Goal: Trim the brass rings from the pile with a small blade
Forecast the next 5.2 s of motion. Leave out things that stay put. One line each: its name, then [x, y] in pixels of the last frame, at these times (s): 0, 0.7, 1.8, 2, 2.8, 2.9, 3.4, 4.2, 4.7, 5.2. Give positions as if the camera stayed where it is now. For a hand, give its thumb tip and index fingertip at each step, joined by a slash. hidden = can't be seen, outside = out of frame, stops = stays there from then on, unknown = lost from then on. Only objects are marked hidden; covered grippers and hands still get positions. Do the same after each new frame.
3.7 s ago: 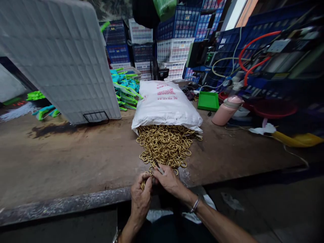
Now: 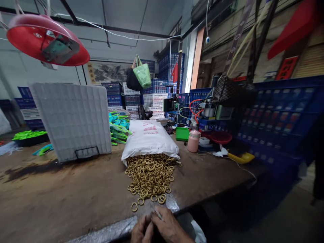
small knife with white handle: [157, 213] [163, 202] [165, 198] [160, 200] [164, 196] [165, 196] [164, 201] [165, 209] [159, 216] [160, 206]
brass ring: [161, 199] [161, 199] [161, 199] [161, 201] [158, 209] [158, 210] [157, 208] [155, 207] [154, 211] [157, 212]
right hand: [153, 214]/[157, 222] [158, 208]/[160, 223] [171, 204]/[167, 200] [166, 203]/[164, 198] [159, 205]/[159, 205] [160, 208]/[159, 206] [157, 204]/[161, 215] [162, 209]/[162, 216] [165, 219]/[159, 218] [167, 213]/[162, 206]

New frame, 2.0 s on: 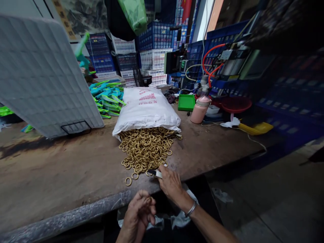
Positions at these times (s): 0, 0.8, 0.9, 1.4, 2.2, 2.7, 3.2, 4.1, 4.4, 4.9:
small knife with white handle: [155, 173] [159, 174] [160, 173] [158, 179] [159, 185] [153, 190] [155, 180] [149, 180] [149, 182] [153, 178]
brass ring: [149, 173] [149, 173] [149, 173] [149, 173] [149, 173] [149, 173] [149, 173] hidden hidden [146, 188]
brass ring: [155, 177] [151, 186] [152, 187] [150, 186] [148, 187] [147, 189] [149, 193] hidden hidden hidden
left hand: [148, 196]/[149, 196] [149, 189]/[153, 183] [150, 190]/[153, 186] [151, 187]/[152, 196] [146, 187]/[147, 194] [147, 187]/[146, 193] [147, 192]/[153, 203] [135, 187]/[136, 190] [142, 185]/[141, 186] [145, 188]/[147, 192]
right hand: [161, 176]/[159, 172] [153, 183]/[153, 182] [153, 186]/[152, 183] [151, 182]/[155, 192] [156, 185]/[156, 191] [159, 193]/[154, 192] [162, 187]/[156, 180] [155, 183]/[153, 177] [156, 185]/[151, 180] [148, 182]/[150, 189]

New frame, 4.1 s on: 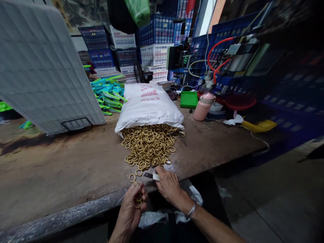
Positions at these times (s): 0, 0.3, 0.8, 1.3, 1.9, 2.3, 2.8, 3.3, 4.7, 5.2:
small knife with white handle: [153, 176] [153, 179] [158, 175] [158, 176] [153, 186] [162, 170] [160, 167] [162, 173] [160, 175] [153, 184]
handful of brass rings: [138, 200] hidden hidden hidden hidden [144, 206] [143, 202] hidden hidden hidden
brass ring: [162, 168] [162, 168] [162, 168] [162, 168] [162, 168] [160, 172] [157, 176] [155, 181] [152, 182] [148, 183]
left hand: [141, 183]/[141, 186] [147, 181]/[146, 183] [151, 184]/[152, 189] [150, 183]/[149, 193] [149, 184]/[148, 190] [147, 187]/[150, 194] [145, 184]/[146, 189] [157, 185]/[158, 180] [152, 183]/[152, 191] [147, 181]/[147, 186]
right hand: [159, 179]/[157, 173] [160, 182]/[156, 177] [153, 178]/[155, 185] [153, 178]/[153, 183] [161, 192]/[154, 186] [169, 173]/[165, 170] [166, 169]/[164, 166] [159, 176]/[159, 179] [153, 175]/[155, 182] [160, 189]/[154, 188]

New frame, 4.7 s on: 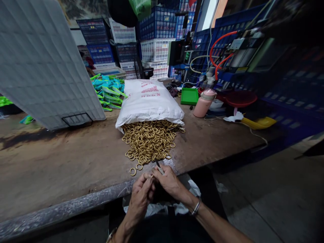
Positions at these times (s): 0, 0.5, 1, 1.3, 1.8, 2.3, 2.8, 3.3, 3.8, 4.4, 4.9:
small knife with white handle: [160, 169] [153, 178] [155, 174] [162, 167] [155, 181] [168, 161] [166, 158] [159, 170] [157, 168] stops
handful of brass rings: hidden hidden hidden hidden hidden [150, 207] [145, 193] [146, 187] hidden hidden [145, 193]
brass ring: [152, 175] [148, 176] [150, 179] [150, 177] [149, 179] [154, 183] hidden hidden hidden hidden hidden
left hand: [152, 176]/[151, 184] [147, 175]/[147, 179] [151, 181]/[150, 189] [150, 179]/[149, 185] [151, 181]/[149, 185] [153, 184]/[154, 193] [147, 179]/[150, 179] [148, 174]/[149, 177] [149, 176]/[149, 181] [149, 178]/[149, 182] [147, 178]/[149, 184]
right hand: [153, 169]/[155, 175] [160, 183]/[154, 182] [163, 181]/[157, 178] [168, 173]/[163, 172] [163, 184]/[156, 182] [174, 167]/[168, 163] [172, 161]/[168, 158] [152, 175]/[153, 179] [150, 170]/[152, 179] stops

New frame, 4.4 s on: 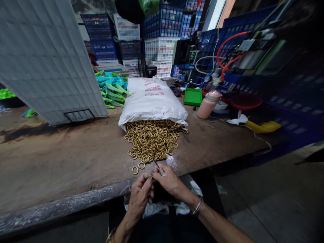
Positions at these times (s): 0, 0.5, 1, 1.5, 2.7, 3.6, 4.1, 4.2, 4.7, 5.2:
small knife with white handle: [159, 169] [159, 169] [154, 180] [146, 172] [148, 173] [150, 170] [152, 163] [153, 165] [152, 168] [147, 175]
handful of brass rings: hidden [148, 193] [149, 192] [138, 202] [130, 200] [134, 187] [136, 180] [136, 180] [133, 184] [130, 188]
brass ring: [142, 165] [142, 165] [142, 165] [142, 165] hidden [144, 172] [144, 172] [145, 172] [144, 174] [141, 175]
left hand: [152, 177]/[152, 181] [151, 177]/[152, 183] [151, 178]/[149, 183] [140, 185]/[144, 191] [132, 183]/[134, 184] [143, 171]/[145, 177] [144, 174]/[146, 175] [144, 173]/[146, 175] [144, 173]/[145, 180] [142, 173]/[142, 178]
right hand: [154, 173]/[156, 176] [155, 171]/[155, 176] [162, 185]/[156, 181] [156, 176]/[149, 171] [153, 176]/[149, 171] [148, 172]/[148, 172] [146, 166]/[149, 175] [145, 167]/[149, 174] [145, 169]/[147, 176] [156, 180]/[148, 178]

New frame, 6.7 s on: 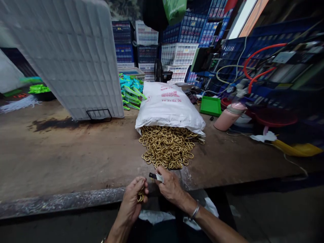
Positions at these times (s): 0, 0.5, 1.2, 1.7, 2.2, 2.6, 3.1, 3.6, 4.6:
small knife with white handle: [156, 177] [163, 176] [165, 179] [165, 179] [158, 185] [169, 165] [162, 148] [170, 158] [175, 163]
handful of brass rings: [140, 196] [142, 187] hidden hidden hidden [156, 222] hidden hidden hidden
left hand: [145, 179]/[145, 182] [152, 179]/[151, 184] [156, 183]/[155, 192] [157, 185]/[157, 192] [157, 187]/[156, 195] [166, 204]/[163, 211] [164, 193]/[163, 193] [174, 203]/[173, 212] [157, 157]/[155, 152]
right hand: [161, 180]/[156, 177] [157, 175]/[159, 182] [158, 178]/[159, 183] [162, 180]/[161, 184] [169, 190]/[162, 184] [177, 170]/[170, 167] [168, 151]/[167, 149] [171, 160]/[166, 160] [169, 163]/[167, 161]

